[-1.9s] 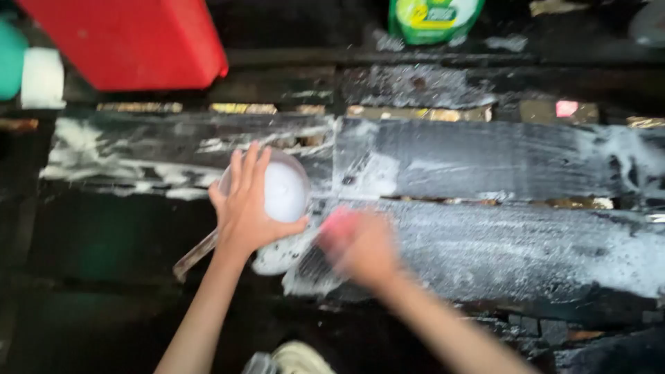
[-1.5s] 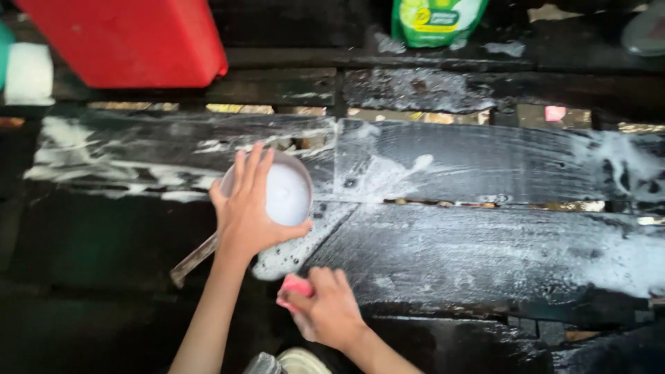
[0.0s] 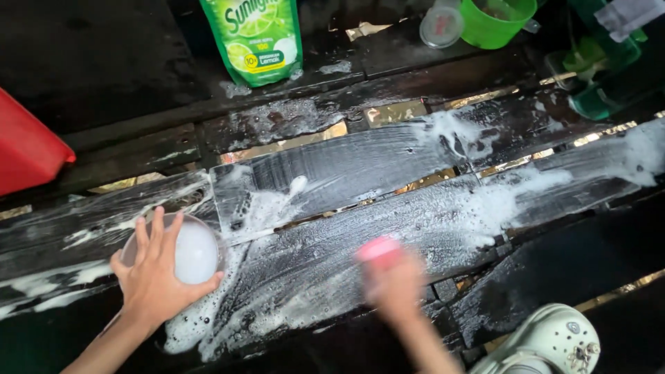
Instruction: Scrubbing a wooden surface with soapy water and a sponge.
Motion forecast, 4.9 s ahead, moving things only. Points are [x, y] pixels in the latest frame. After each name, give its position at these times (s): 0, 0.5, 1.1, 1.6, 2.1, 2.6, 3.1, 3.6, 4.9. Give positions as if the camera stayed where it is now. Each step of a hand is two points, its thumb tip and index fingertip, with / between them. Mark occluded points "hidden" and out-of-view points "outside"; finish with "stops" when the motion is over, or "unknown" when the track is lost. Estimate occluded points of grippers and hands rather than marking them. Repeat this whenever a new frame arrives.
plastic dipper of soapy water: [173, 252] [175, 254] [173, 250] [171, 250] [175, 250] [204, 222] [233, 199] [240, 191] [245, 191]
pink scrubbing brush: [379, 257] [297, 288] [313, 289] [406, 236] [440, 205] [351, 236] [286, 263] [453, 190] [476, 192]
left hand: [218, 277]/[177, 211] [219, 273]/[176, 213] [215, 269]/[172, 211] [210, 266]/[169, 209] [211, 271]/[172, 210] [230, 270]/[207, 178] [251, 245]/[240, 166] [267, 236]/[255, 157] [271, 235]/[257, 158]
right hand: [375, 267]/[369, 268] [304, 296]/[289, 279] [316, 291]/[315, 283] [396, 235]/[409, 245] [420, 208]/[429, 197] [344, 242]/[346, 244] [282, 270]/[280, 269] [440, 184]/[443, 193] [451, 186]/[463, 190]

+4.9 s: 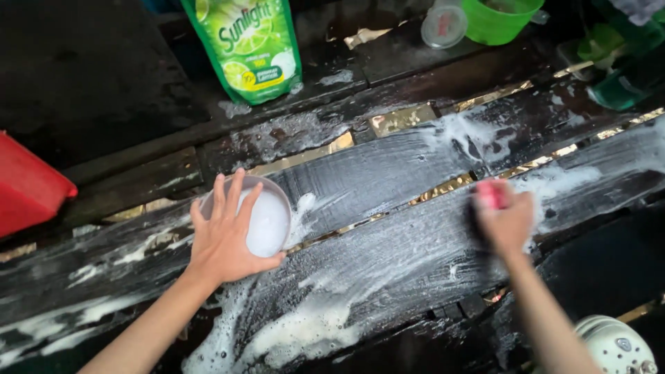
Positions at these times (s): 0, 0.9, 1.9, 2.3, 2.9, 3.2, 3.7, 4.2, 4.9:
plastic dipper of soapy water: [246, 218] [244, 221] [186, 257] [121, 292] [122, 288] [122, 286] [120, 285] [119, 278] [126, 280]
pink scrubbing brush: [492, 196] [329, 316] [419, 243] [235, 294] [338, 250] [239, 294] [250, 316] [397, 262] [404, 265]
left hand: [278, 262]/[256, 183] [277, 263]/[257, 183] [186, 312]/[213, 224] [133, 351]/[143, 247] [157, 331]/[132, 241] [157, 331]/[133, 242] [156, 327]/[132, 241] [156, 325]/[129, 241] [163, 324]/[137, 239]
right hand: [465, 192]/[478, 195] [341, 312]/[341, 314] [401, 241]/[418, 245] [231, 293]/[233, 292] [329, 250]/[341, 252] [245, 304]/[231, 295] [252, 313]/[259, 320] [369, 259]/[383, 267] [384, 273]/[401, 264]

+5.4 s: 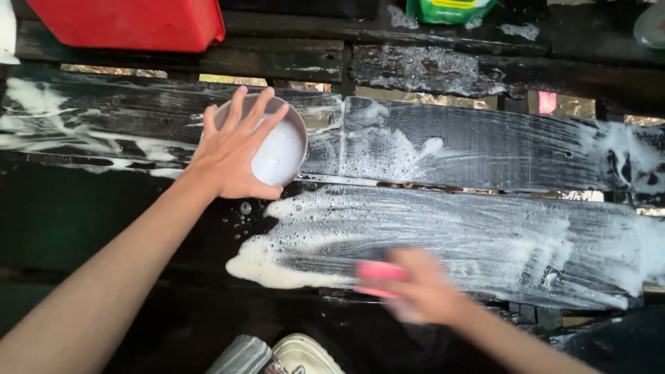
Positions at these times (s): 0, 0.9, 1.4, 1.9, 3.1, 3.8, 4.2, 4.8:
pink scrubbing brush: [380, 278] [441, 291] [365, 287] [263, 273] [409, 256] [289, 256] [291, 288] [328, 277]
left hand: [272, 198]/[282, 106] [263, 203]/[279, 108] [259, 205]/[277, 111] [261, 201]/[277, 109] [260, 203]/[281, 111] [263, 199]/[279, 108] stops
right hand: [385, 299]/[368, 279] [426, 304]/[436, 293] [364, 311]/[357, 299] [270, 301]/[261, 289] [409, 262]/[413, 251] [288, 271]/[294, 262] [298, 311]/[291, 297] [328, 277]/[326, 263]

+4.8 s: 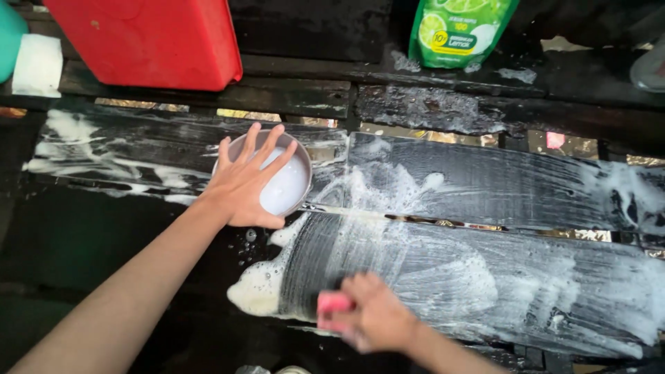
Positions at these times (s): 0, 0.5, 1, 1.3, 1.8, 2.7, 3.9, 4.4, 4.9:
plastic dipper of soapy water: [266, 175] [296, 153] [327, 164] [345, 174] [369, 181] [408, 166] stops
pink scrubbing brush: [335, 309] [358, 320] [398, 322] [421, 216] [398, 251] [603, 250] [475, 272] [431, 256] [541, 291]
left hand: [277, 227]/[293, 143] [314, 206]/[325, 123] [339, 216]/[361, 138] [352, 216]/[371, 132] [386, 239]/[403, 150] [414, 219]/[447, 137] stops
right hand: [335, 309]/[333, 294] [357, 322]/[359, 306] [391, 333]/[394, 319] [407, 226]/[415, 220] [401, 267]/[403, 253] [580, 242]/[589, 254] [470, 273]/[468, 279] [436, 262]/[441, 252] [538, 287]/[538, 295]

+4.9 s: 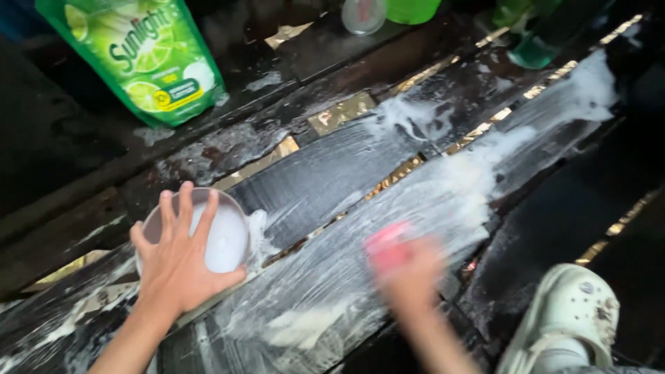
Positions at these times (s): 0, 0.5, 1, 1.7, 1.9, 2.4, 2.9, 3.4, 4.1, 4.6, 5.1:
pink scrubbing brush: [388, 247] [491, 228] [349, 281] [386, 205] [451, 156] [433, 153] [304, 248] [297, 254] [312, 253] [469, 180] [431, 203]
right hand: [383, 246]/[389, 252] [460, 230]/[481, 231] [342, 292]/[344, 291] [374, 209]/[374, 217] [431, 163]/[436, 157] [419, 161]/[428, 158] [310, 256]/[304, 248] [301, 264]/[295, 256] [321, 260]/[320, 253] [457, 189]/[472, 183] [418, 215]/[436, 198]

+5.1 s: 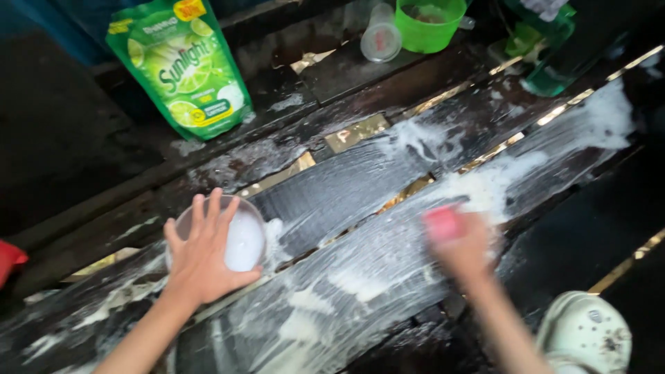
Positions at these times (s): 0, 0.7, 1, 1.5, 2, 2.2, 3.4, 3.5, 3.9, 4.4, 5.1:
plastic dipper of soapy water: [218, 240] [215, 240] [226, 236] [69, 372] outside outside outside outside outside outside outside
pink scrubbing brush: [443, 223] [391, 259] [369, 254] [237, 319] outside outside outside outside outside outside outside
left hand: [257, 276]/[234, 196] [246, 268]/[169, 218] [190, 275]/[201, 256] outside outside outside outside outside outside outside outside
right hand: [430, 234]/[448, 219] [377, 266]/[397, 265] [359, 263]/[377, 246] [242, 335]/[238, 308] outside outside outside outside outside outside outside

